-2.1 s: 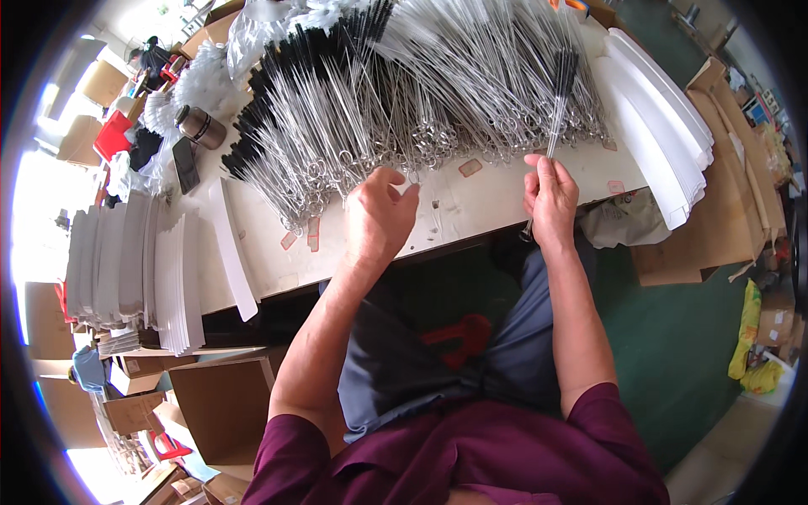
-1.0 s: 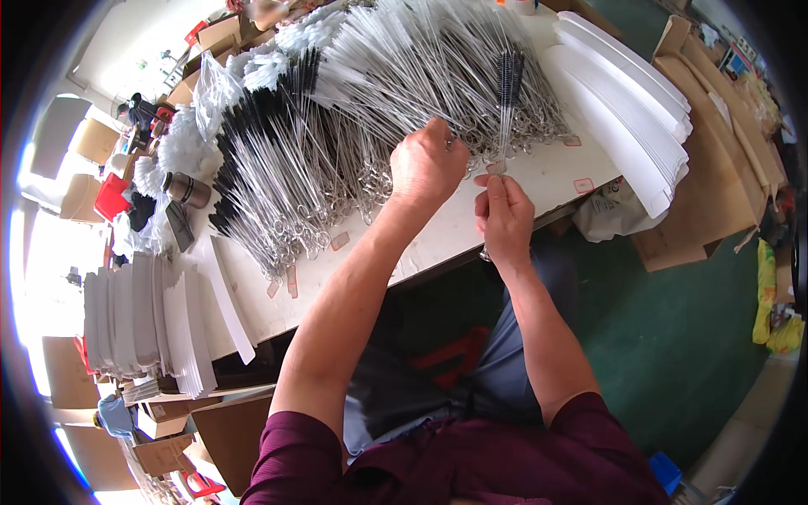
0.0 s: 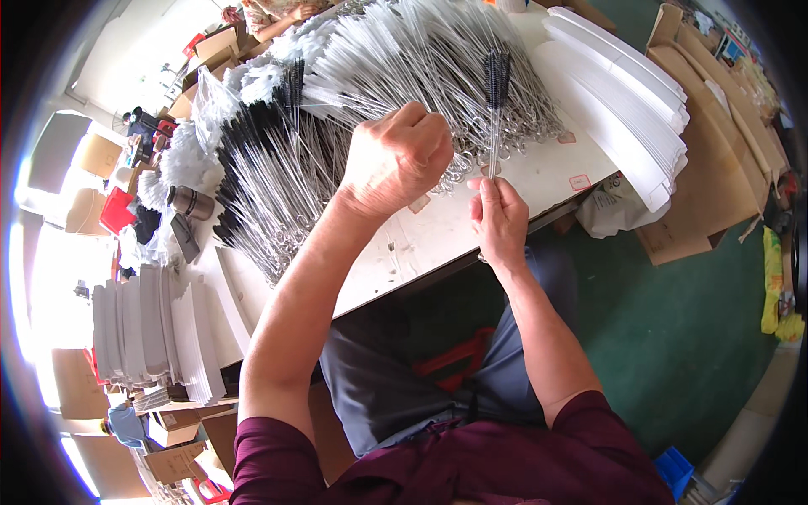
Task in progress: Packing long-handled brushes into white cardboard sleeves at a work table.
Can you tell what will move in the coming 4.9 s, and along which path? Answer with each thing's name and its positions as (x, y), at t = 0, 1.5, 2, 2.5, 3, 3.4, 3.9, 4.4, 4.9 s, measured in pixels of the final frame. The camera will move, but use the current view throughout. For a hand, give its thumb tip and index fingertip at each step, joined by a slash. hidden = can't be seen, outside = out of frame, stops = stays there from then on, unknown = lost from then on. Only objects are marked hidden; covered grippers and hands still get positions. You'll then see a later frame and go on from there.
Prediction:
bunch of black-bristled brushes: (494, 144) (351, 132) (342, 256) (371, 280) (385, 287) (375, 299) (389, 279) (380, 304) (361, 330)
bunch of white-bristled brushes: (398, 83) (275, 287) (339, 284) (360, 293) (383, 288) (376, 301) (391, 281) (382, 306) (364, 331)
left hand: (438, 131)/(431, 137) (189, 156)/(207, 159) (257, 228)/(256, 234) (275, 234)/(275, 237) (305, 276)/(304, 269) (364, 294)/(377, 297) (320, 299)/(315, 294) (244, 314)/(237, 327) (229, 312)/(239, 291)
right hand: (485, 179)/(469, 187) (367, 152)/(356, 183) (368, 275)/(363, 296) (396, 304)/(386, 316) (401, 312)/(398, 320) (402, 321)/(399, 337) (404, 302)/(396, 298) (396, 320)/(392, 321) (385, 349)/(384, 350)

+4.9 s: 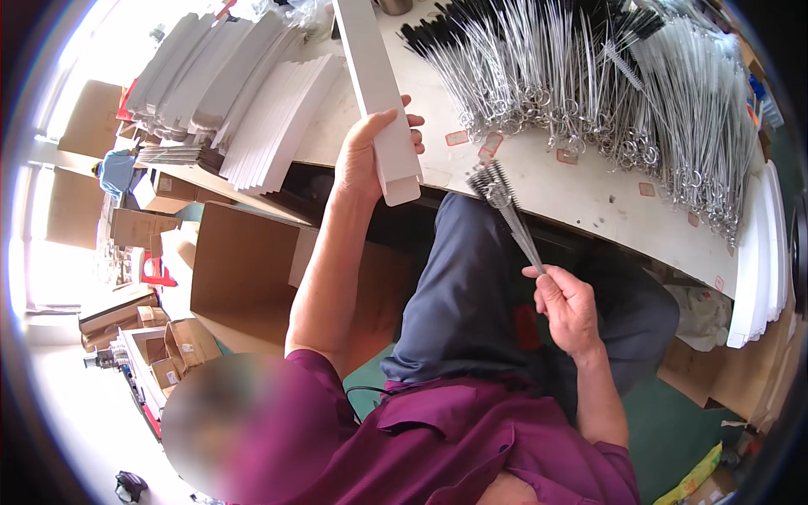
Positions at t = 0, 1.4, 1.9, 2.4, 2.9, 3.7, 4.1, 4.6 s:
bunch of black-bristled brushes: (524, 240) hidden (549, 283) (555, 268) (550, 287) hidden hidden hidden
bunch of white-bristled brushes: (526, 244) hidden (553, 291) (554, 291) (564, 290) hidden hidden hidden
long white cardboard sleeve: (375, 88) (465, 196) (449, 264) (459, 280) (466, 288) (475, 292) (492, 290) (501, 287)
left hand: (390, 111)/(406, 101) (500, 284)/(500, 265) (481, 279)/(494, 252) (496, 289)/(496, 261) (500, 303)/(502, 268) (504, 302)/(509, 267) (512, 300)/(513, 254) (517, 303)/(515, 257)
right hand: (539, 276)/(526, 274) (535, 252)/(540, 253) (556, 260)/(576, 243) (572, 243)/(569, 242) (594, 252)/(579, 256) (562, 262)/(554, 239) (532, 292)/(546, 259) (529, 297)/(524, 280)

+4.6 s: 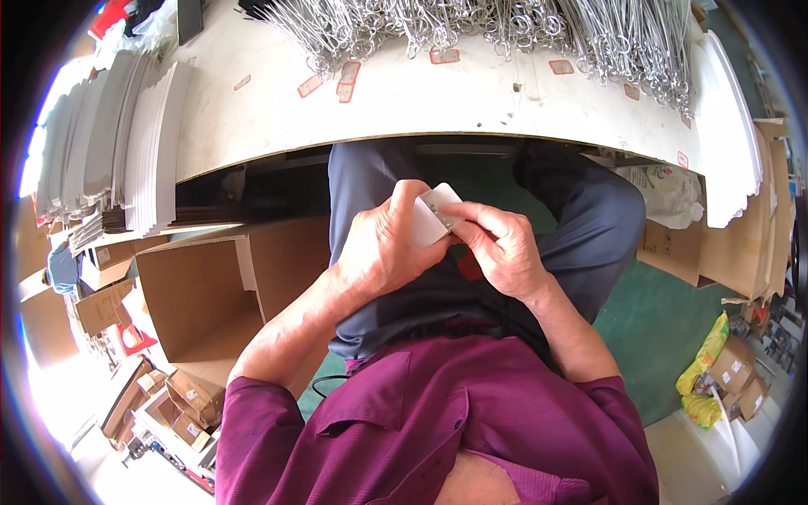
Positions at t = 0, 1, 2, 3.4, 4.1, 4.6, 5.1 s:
long white cardboard sleeve: (410, 230) (423, 231) (415, 233) (181, 114) hidden hidden hidden
long white cardboard sleeve: hidden hidden hidden hidden (717, 125) (716, 127) (721, 100)
left hand: (445, 237)/(424, 187) (446, 237)/(427, 179) (433, 247)/(417, 199) (190, 116)/(182, 114) (292, 89)/(289, 79) (287, 90)/(285, 80) (288, 94)/(289, 81)
right hand: (454, 227)/(442, 211) (435, 215)/(438, 213) (444, 216)/(444, 191) (505, 116)/(504, 112) (706, 193)/(731, 188) (707, 194)/(729, 190) (714, 170)/(735, 154)

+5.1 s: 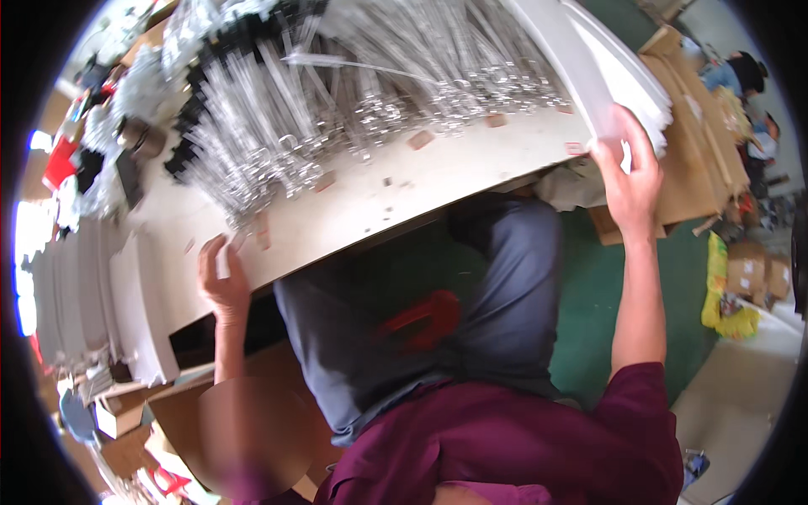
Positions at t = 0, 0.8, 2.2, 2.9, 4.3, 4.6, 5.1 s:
long white cardboard sleeve: (574, 69) (328, 262) (313, 272) (328, 258) (332, 231) (340, 230) (338, 249)
left hand: (226, 250)/(222, 239) (362, 273)/(347, 216) (348, 276)/(339, 234) (352, 274)/(335, 224) (353, 256)/(317, 210) (318, 277)/(284, 233) (294, 301)/(273, 265)
right hand: (595, 142)/(612, 110) (398, 257)/(373, 219) (397, 228)/(391, 242) (394, 253)/(373, 212) (356, 243)/(335, 206) (403, 224)/(388, 174) (434, 219)/(414, 188)

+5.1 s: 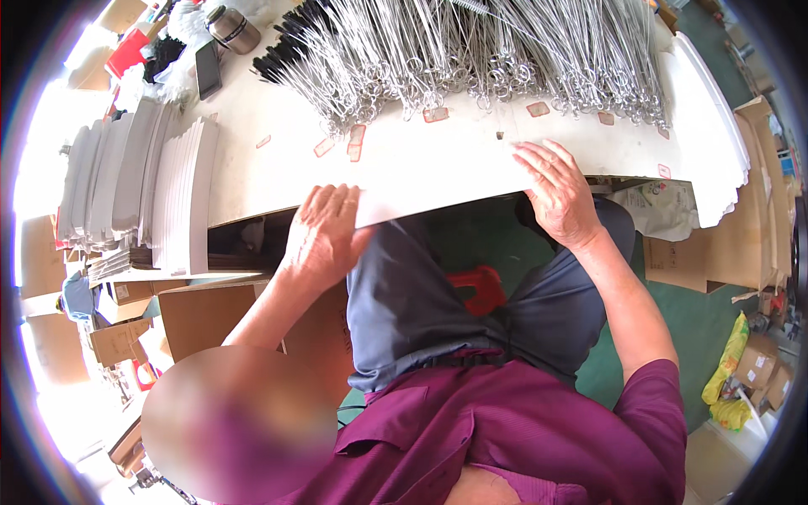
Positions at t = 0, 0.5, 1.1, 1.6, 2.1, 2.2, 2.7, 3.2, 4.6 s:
long white cardboard sleeve: (423, 187) (398, 247) (403, 274) (400, 293) (401, 296) (401, 297) (409, 297) (418, 290) (426, 284)
left hand: (360, 225)/(352, 183) (432, 264)/(411, 228) (448, 280)/(433, 220) (448, 278)/(445, 228) (453, 278)/(445, 227) (449, 277)/(433, 225) (453, 280)/(437, 239) unknown
right hand: (525, 188)/(518, 152) (488, 223)/(497, 187) (461, 248)/(451, 252) (449, 262)/(445, 250) (460, 252)/(459, 236) (457, 248)/(452, 244) (449, 249)/(454, 249) (454, 242)/(459, 250) (443, 271)/(449, 239)

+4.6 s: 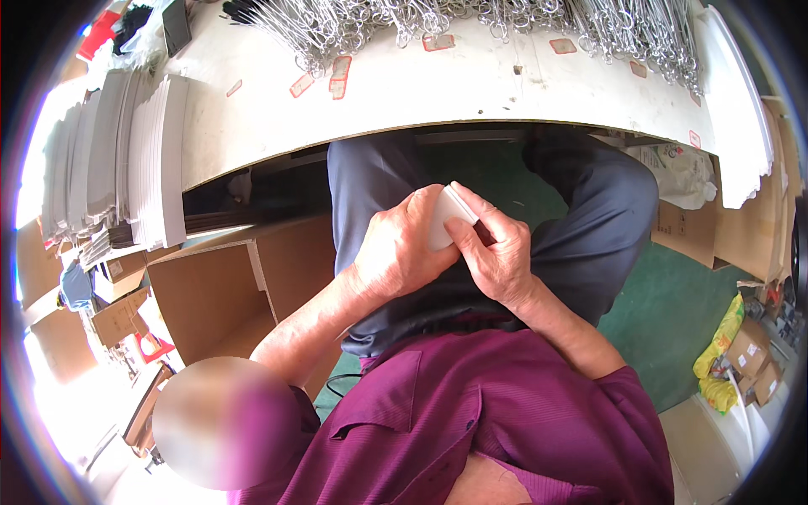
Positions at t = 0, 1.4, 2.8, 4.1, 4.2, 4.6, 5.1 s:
long white cardboard sleeve: (427, 237) (238, 122) (225, 116) stops
bunch of black-bristled brushes: hidden hidden hidden outside outside (667, 56) (648, 47)
left hand: (455, 234)/(439, 191) (240, 71)/(220, 91) (258, 38)/(257, 47) (432, 179)/(420, 180) (458, 185)/(457, 179) (526, 150)/(533, 138) (582, 42)/(574, 38)
right hand: (447, 225)/(454, 186) (479, 175)/(475, 165) (304, 83)/(293, 54) outside outside (648, 51)/(625, 48) (626, 48)/(617, 53)

